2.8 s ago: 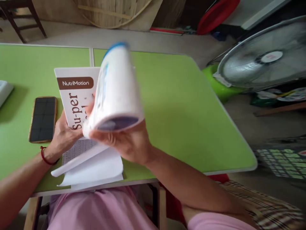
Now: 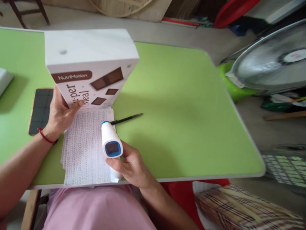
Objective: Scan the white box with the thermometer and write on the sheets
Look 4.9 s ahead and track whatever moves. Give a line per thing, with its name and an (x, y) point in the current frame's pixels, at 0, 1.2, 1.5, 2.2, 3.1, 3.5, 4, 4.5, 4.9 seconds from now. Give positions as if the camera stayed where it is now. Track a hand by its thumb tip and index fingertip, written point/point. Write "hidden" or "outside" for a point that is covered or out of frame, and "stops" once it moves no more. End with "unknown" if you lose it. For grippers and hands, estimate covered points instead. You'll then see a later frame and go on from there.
white and blue infrared thermometer: (111, 143) (143, 100) stops
black pen: (127, 119) (127, 119) (137, 115) (146, 122) (142, 122) (142, 122) (143, 123) (143, 123) (150, 121)
right hand: (107, 159)/(112, 157) (138, 111)/(134, 107) (140, 117)/(138, 119) (120, 116)/(121, 117) (119, 117)/(120, 119) (120, 116)/(120, 118) (121, 116)/(121, 119) (120, 116)/(121, 119) (125, 114)/(125, 118)

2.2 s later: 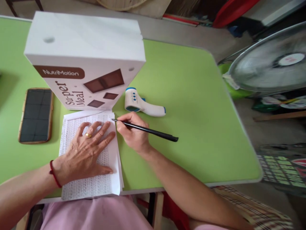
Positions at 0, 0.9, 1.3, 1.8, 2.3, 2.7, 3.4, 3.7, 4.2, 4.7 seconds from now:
black pen: (146, 130) (141, 130) (141, 130) (142, 130) (142, 131) (149, 129) (147, 129) (147, 130) (145, 130) (147, 142)
right hand: (117, 122)/(118, 123) (116, 122)/(116, 125) (117, 121)/(117, 124) (118, 121)/(118, 124) (117, 121)/(118, 124) (122, 120)/(123, 124) (120, 121)/(122, 125) (121, 120)/(121, 124) (119, 120)/(120, 123) (126, 123)/(123, 124)

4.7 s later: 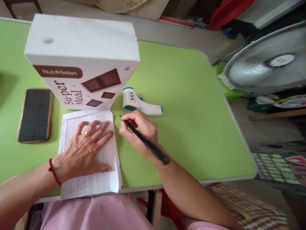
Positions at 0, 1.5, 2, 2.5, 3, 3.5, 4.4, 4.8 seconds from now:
white NutriMotion box: (83, 61) (83, 61) (83, 61) (83, 61) (83, 61) (82, 70) (94, 107) (91, 110)
white and blue infrared thermometer: (140, 105) (140, 105) (140, 105) (140, 105) (161, 111) (125, 129) (124, 195) (105, 178)
black pen: (144, 140) (115, 148) stops
left hand: (110, 165)/(113, 133) (110, 167)/(112, 133) (110, 168)/(112, 133) (108, 168)/(112, 132) (106, 164)/(110, 135) (76, 113)/(67, 88) (67, 127)/(74, 112) (71, 126)/(75, 118)

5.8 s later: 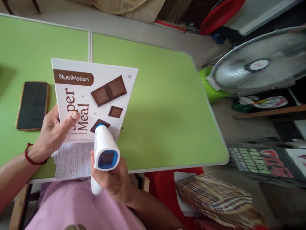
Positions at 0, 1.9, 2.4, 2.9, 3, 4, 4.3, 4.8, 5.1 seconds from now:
white NutriMotion box: (92, 100) (93, 99) (95, 101) (92, 100) (91, 99) (85, 69) (88, 73) (90, 71) (87, 66)
white and blue infrared thermometer: (105, 153) (135, 113) stops
left hand: (79, 114)/(81, 106) (84, 116)/(79, 98) (83, 116)/(79, 102) (80, 114)/(77, 101) (80, 114)/(77, 101) (78, 101)/(68, 74) (79, 106)/(77, 87) (80, 99)/(69, 73) (81, 98)/(72, 79)

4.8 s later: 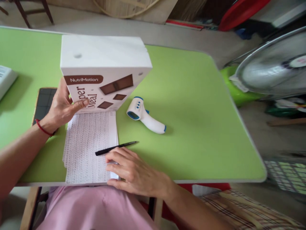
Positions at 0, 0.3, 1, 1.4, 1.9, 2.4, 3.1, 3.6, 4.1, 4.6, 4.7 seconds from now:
white NutriMotion box: (103, 73) (99, 68) (92, 62) (97, 70) (109, 73) (113, 72) (115, 72) (119, 67) stops
black pen: (117, 148) (117, 148) (117, 148) (117, 148) (117, 148) (117, 148) (117, 148) (117, 148) (184, 132) (148, 124) (148, 124)
left hand: (91, 102)/(81, 77) (92, 101)/(84, 82) (91, 99)/(86, 83) (87, 105)/(84, 93) (99, 105)/(96, 85) (101, 99)/(94, 86) (95, 103)/(83, 81) (100, 137)/(106, 136) (103, 136)/(107, 131) (112, 153)/(111, 130) (112, 153)/(112, 128)
right hand: (108, 180)/(110, 173) (109, 178)/(111, 172) (112, 175)/(113, 170) (116, 173)/(117, 168) (118, 175)/(119, 170) (110, 170)/(111, 166) (110, 174)/(110, 169) (120, 151)/(118, 151) (147, 126)/(149, 127) (122, 117)/(121, 116) (120, 117)/(121, 117)

